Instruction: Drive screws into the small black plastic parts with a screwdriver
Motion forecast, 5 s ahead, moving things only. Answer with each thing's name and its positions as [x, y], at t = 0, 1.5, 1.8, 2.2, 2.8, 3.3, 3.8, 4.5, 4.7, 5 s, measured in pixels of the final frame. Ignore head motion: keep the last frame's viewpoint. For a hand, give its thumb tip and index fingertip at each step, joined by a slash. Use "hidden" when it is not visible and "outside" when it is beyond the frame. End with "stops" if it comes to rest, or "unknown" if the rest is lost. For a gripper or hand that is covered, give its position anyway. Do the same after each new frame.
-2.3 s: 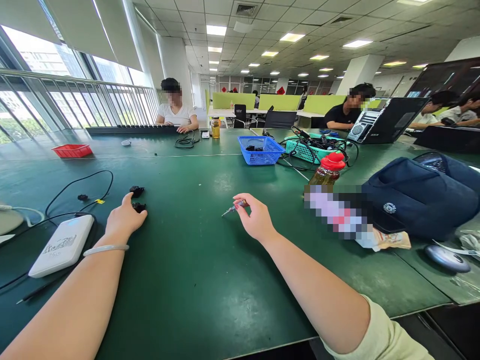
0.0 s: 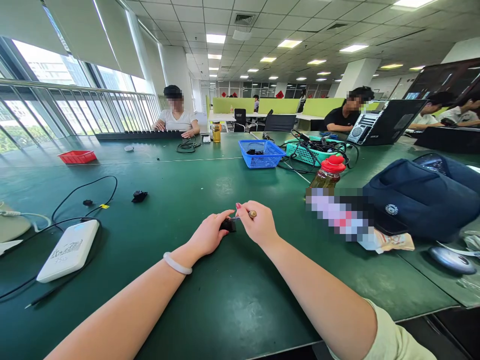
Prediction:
small silver screwdriver: [243, 216] [223, 241] [227, 232] [227, 235] [235, 217] [220, 242] [238, 216] [230, 231] [226, 241] [228, 239]
small black plastic part: [227, 225] [220, 222] stops
left hand: [225, 230]/[233, 212] [217, 226]/[225, 215] [217, 226]/[224, 215] [218, 226]/[224, 216] [219, 227]/[225, 217] [217, 226]/[224, 216] [220, 227]/[224, 217] [218, 226]/[225, 217] stops
right hand: [236, 205]/[239, 221] [213, 252]/[220, 247] [216, 234]/[225, 240] [215, 238]/[224, 243] [227, 215]/[229, 225] [213, 252]/[218, 250] [233, 208]/[239, 224] [225, 230]/[225, 235] [220, 238]/[221, 242] [220, 236]/[223, 241]

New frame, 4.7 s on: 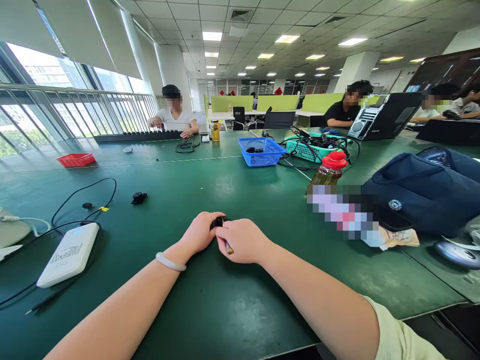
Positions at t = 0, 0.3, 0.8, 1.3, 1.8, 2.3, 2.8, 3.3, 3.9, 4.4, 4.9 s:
small silver screwdriver: [227, 241] [229, 238] [224, 225] [220, 242] [226, 233] [225, 234] [228, 233] [226, 238] [227, 229] [224, 227] [237, 211]
right hand: [220, 239]/[222, 242] [220, 236]/[224, 241] [223, 227]/[221, 226] [220, 245]/[219, 246] [219, 233]/[223, 236] [214, 237]/[220, 238] [224, 229]/[226, 235] [221, 234]/[220, 238] [219, 228]/[219, 231] [219, 228]/[218, 231] [235, 209]/[232, 211]

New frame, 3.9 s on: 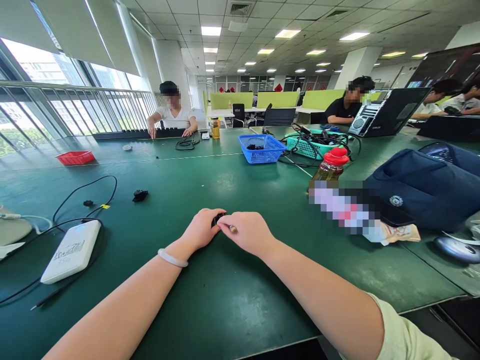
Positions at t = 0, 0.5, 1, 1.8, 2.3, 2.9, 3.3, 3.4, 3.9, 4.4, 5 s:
small silver screwdriver: [229, 226] [226, 223] [238, 208] [218, 235] [240, 206] [237, 212] [243, 205] [243, 204] [245, 206] [237, 211] [233, 226]
right hand: [220, 225]/[220, 228] [220, 225]/[220, 228] [236, 206]/[233, 208] [220, 235]/[214, 234] [234, 205]/[233, 208] [230, 211]/[229, 216] [239, 197]/[238, 204] [240, 196]/[240, 203] [248, 197]/[246, 202] [233, 214]/[230, 219] [231, 229]/[227, 228]

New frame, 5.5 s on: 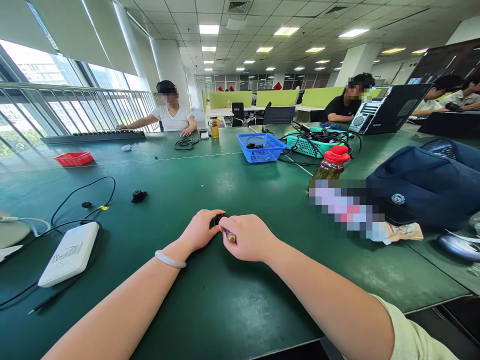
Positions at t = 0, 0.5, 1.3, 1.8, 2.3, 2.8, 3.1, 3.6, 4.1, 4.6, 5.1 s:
small silver screwdriver: [227, 233] [231, 228] [238, 220] [236, 224] [238, 222] [238, 219] [236, 222] [244, 209] [244, 207] [244, 211] [240, 217]
right hand: [226, 235]/[224, 235] [220, 229]/[229, 234] [227, 216]/[231, 226] [224, 221]/[233, 233] [228, 215]/[233, 228] [230, 214]/[236, 227] [228, 219]/[232, 228] [243, 196]/[241, 210] [249, 195]/[247, 204] [242, 201]/[240, 216] [235, 213]/[236, 225]

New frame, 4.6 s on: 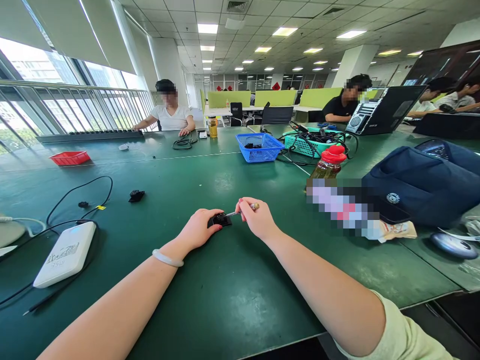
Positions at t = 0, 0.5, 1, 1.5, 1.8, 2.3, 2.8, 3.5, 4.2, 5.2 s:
small silver screwdriver: [242, 211] [238, 217] [241, 212] [243, 212] [244, 212] [243, 210] [242, 214] [242, 217] [230, 235] [240, 216]
right hand: [240, 201]/[238, 216] [233, 213]/[234, 225] [239, 208]/[237, 219] [244, 205]/[240, 216] [243, 207]/[242, 214] [241, 201]/[245, 214] [234, 199]/[241, 219] [230, 210]/[239, 225] [212, 242]/[230, 242] [233, 206]/[235, 224]

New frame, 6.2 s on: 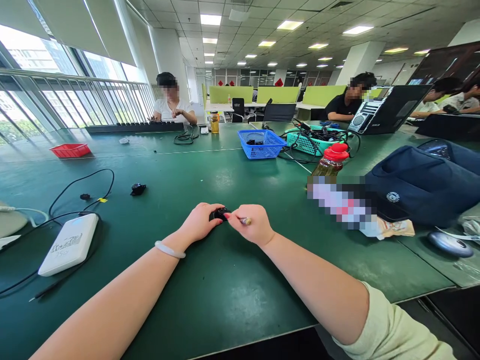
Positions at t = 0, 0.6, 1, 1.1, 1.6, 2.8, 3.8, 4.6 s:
small silver screwdriver: [238, 219] [233, 227] [251, 202] [253, 201] [244, 204] [240, 201] [244, 202] [239, 207]
small black plastic part: [219, 214] [220, 214] [222, 213] [223, 214] [225, 217] [225, 221] stops
left hand: [219, 219]/[225, 209] [218, 219]/[225, 206] [220, 220]/[225, 206] [220, 220]/[225, 207] [225, 224]/[229, 212] [227, 228]/[231, 217] stops
right hand: [225, 215]/[233, 229] [221, 225]/[233, 232] [244, 190]/[243, 208] [249, 186]/[247, 204] [237, 194]/[238, 207] [237, 201]/[233, 190] [241, 197]/[241, 190] [235, 202]/[238, 195]

